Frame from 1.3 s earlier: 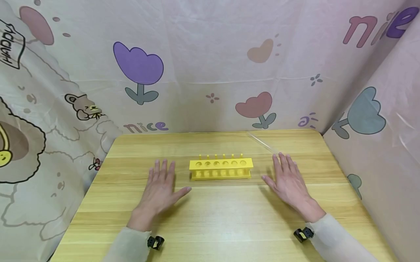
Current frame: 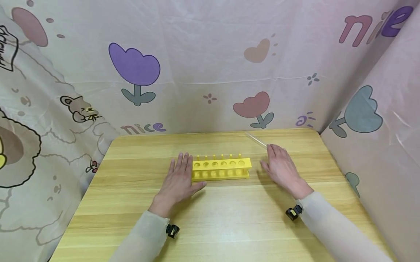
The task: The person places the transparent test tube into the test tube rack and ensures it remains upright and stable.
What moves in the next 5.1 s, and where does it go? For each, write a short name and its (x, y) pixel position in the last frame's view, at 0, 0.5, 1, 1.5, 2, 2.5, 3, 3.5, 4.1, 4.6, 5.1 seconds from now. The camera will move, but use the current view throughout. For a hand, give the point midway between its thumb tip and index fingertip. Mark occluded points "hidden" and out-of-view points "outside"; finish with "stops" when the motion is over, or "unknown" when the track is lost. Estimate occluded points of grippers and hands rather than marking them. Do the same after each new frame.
transparent test tube: (259, 142) (259, 142) (259, 142) (256, 141) (253, 142) (257, 133) (262, 134) (254, 132) (239, 144) (235, 150) (233, 152)
right hand: (263, 153) (264, 146) (259, 143) (259, 142) (257, 144) (257, 135) (260, 141) (248, 141) (235, 149) (231, 156) (230, 159)

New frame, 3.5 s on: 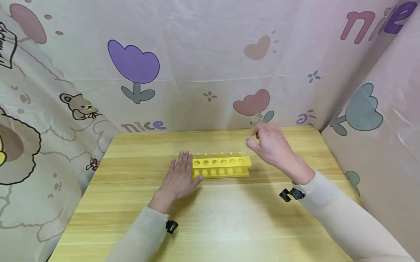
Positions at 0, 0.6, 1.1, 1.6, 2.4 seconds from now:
transparent test tube: (254, 130) (238, 142) (234, 148) stops
right hand: (248, 139) (234, 147) (231, 155) (230, 157) (230, 159)

